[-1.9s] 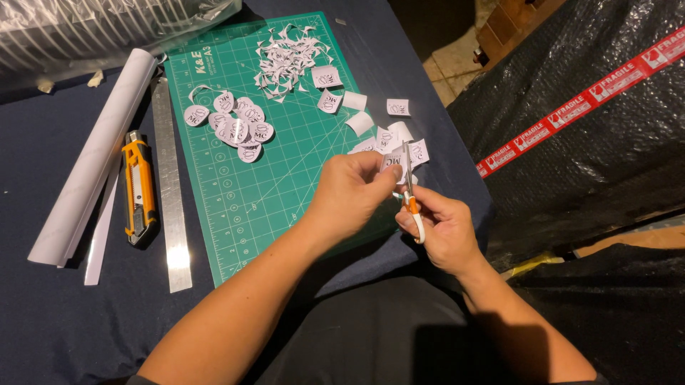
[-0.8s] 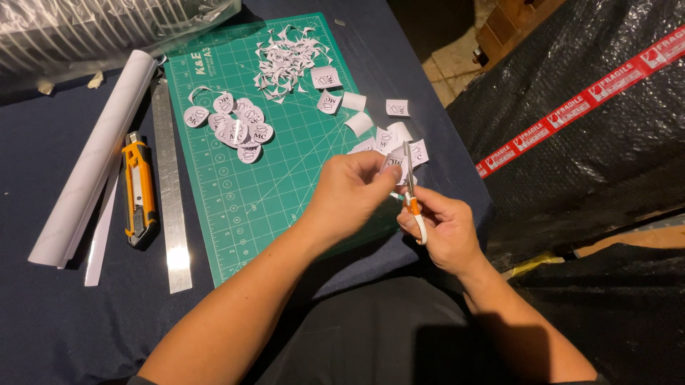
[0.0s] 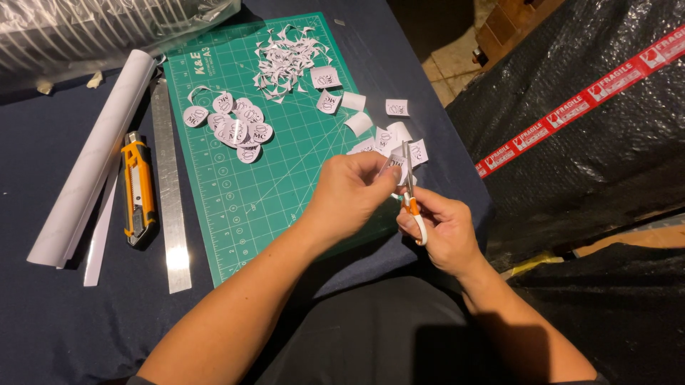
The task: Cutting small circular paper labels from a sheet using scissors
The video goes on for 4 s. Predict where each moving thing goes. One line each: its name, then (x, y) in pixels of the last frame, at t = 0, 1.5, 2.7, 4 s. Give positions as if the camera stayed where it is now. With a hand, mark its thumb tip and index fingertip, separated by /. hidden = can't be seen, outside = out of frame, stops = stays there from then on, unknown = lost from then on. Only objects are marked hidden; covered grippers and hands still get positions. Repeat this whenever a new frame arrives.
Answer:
orange and white scissors: (413, 203) (411, 205) (411, 207) (447, 170)
rounded paper label: (393, 167) (388, 165) (387, 169) (405, 190)
left hand: (395, 170)/(396, 180) (394, 166)/(397, 178) (395, 172)/(397, 184) (413, 190)/(409, 195)
right hand: (397, 218)/(396, 192) (394, 220)/(395, 192) (397, 223)/(397, 194) (421, 179)/(432, 156)

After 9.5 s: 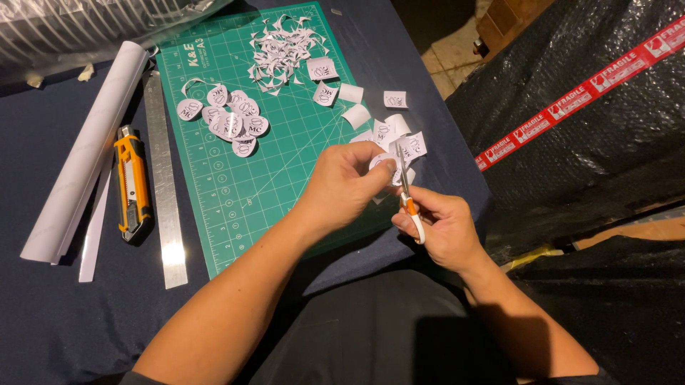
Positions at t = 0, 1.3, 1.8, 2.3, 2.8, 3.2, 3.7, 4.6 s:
orange and white scissors: (409, 202) (408, 204) (410, 206) (412, 210) (425, 189) (425, 190) (426, 189) (431, 187)
rounded paper label: (384, 168) (383, 168) (383, 170) (382, 174) (377, 170) hidden hidden (245, 110)
square paper label: (325, 95) (325, 95) (325, 95) (325, 95) (325, 95) (325, 95) (325, 95) (365, 138)
left hand: (391, 167)/(394, 176) (389, 166)/(394, 175) (390, 170)/(393, 177) (389, 175)/(391, 182) (381, 170)/(390, 156) (305, 132)/(305, 127) (288, 103)/(277, 96) (370, 140)/(364, 134)
right hand: (395, 217)/(395, 189) (394, 219)/(394, 192) (396, 225)/(394, 197) (399, 228)/(397, 202) (411, 201)/(407, 180) (413, 202)/(407, 182) (414, 202)/(408, 180) (419, 198)/(412, 178)

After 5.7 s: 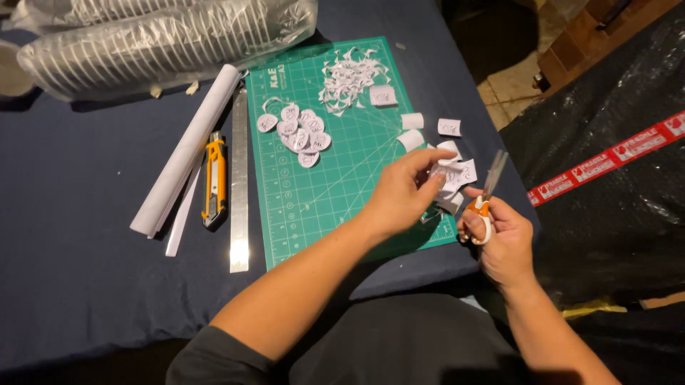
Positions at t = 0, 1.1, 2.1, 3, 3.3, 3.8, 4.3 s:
orange and white scissors: (483, 203) (470, 187) (488, 199) (488, 201) (488, 200) (468, 194) (457, 164)
square paper label: (447, 164) (430, 165) (458, 199) (458, 199) (458, 199) (448, 182) (425, 166)
square paper label: hidden hidden hidden (391, 85) (396, 119) (386, 134) (386, 134)
left hand: (443, 176)/(452, 155) (433, 171)/(435, 169) (404, 106)/(404, 105) (377, 84)/(381, 91) (386, 112)/(384, 120) (439, 197)/(432, 191) (418, 175)/(421, 178)
right hand: (466, 213)/(468, 193) (447, 193)/(455, 170) (459, 203)/(477, 184) (459, 207)/(475, 187) (457, 206)/(475, 185) (443, 198)/(460, 175) (430, 170)/(444, 146)

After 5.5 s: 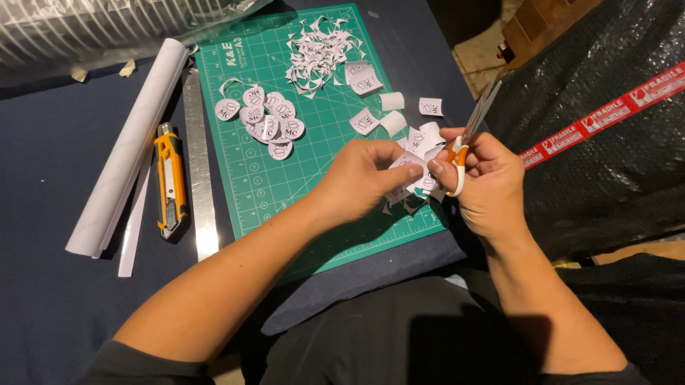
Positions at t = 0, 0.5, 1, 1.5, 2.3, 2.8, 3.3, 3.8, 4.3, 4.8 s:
orange and white scissors: (460, 152) (423, 193) (422, 193) (420, 193) (420, 193) (423, 192) (423, 192) (425, 194) (425, 196) (424, 203)
square paper label: (411, 167) (406, 152) (406, 155) (406, 157) (406, 157) (405, 156) (404, 155) (404, 155) (401, 156) (396, 160)
left hand: (417, 172)/(415, 172) (417, 146)/(415, 151) (415, 146)/(416, 152) (415, 151)/(414, 157) (415, 152)/(416, 159) (415, 151)/(415, 152) (414, 152)/(412, 155) (417, 151)/(416, 154) (412, 158)/(411, 160) (402, 167)/(401, 170)
right hand: (429, 162)/(443, 132) (402, 206)/(406, 196) (399, 205)/(403, 188) (398, 205)/(401, 189) (400, 205)/(403, 183) (402, 204)/(407, 180) (403, 203)/(408, 178) (405, 206)/(411, 178) (406, 210)/(410, 180) (408, 218)/(408, 189)

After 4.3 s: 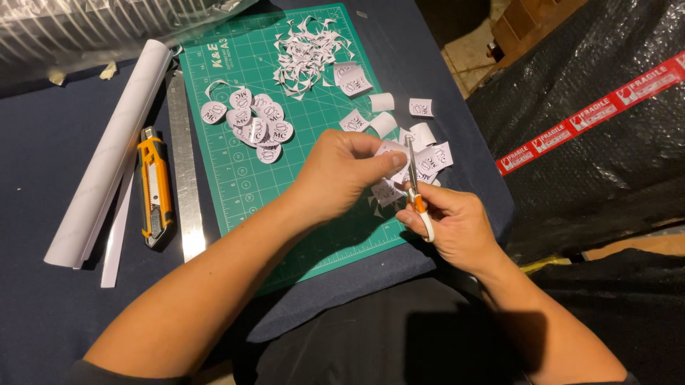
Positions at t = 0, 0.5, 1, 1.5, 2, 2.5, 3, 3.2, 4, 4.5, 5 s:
left hand: (404, 163)/(403, 164) (394, 172)/(392, 175) (394, 170)/(397, 176) (388, 173)/(390, 180) (382, 179)/(389, 182) (406, 163)/(407, 179) (403, 165)/(401, 182) (402, 166)/(402, 182) (392, 162)/(395, 175) (393, 164)/(399, 178) (393, 166)/(399, 181)
right hand: (398, 214)/(402, 184) (401, 222)/(400, 193) (395, 219)/(397, 192) (396, 221)/(396, 194) (395, 225)/(394, 197) (391, 215)/(396, 186) stops

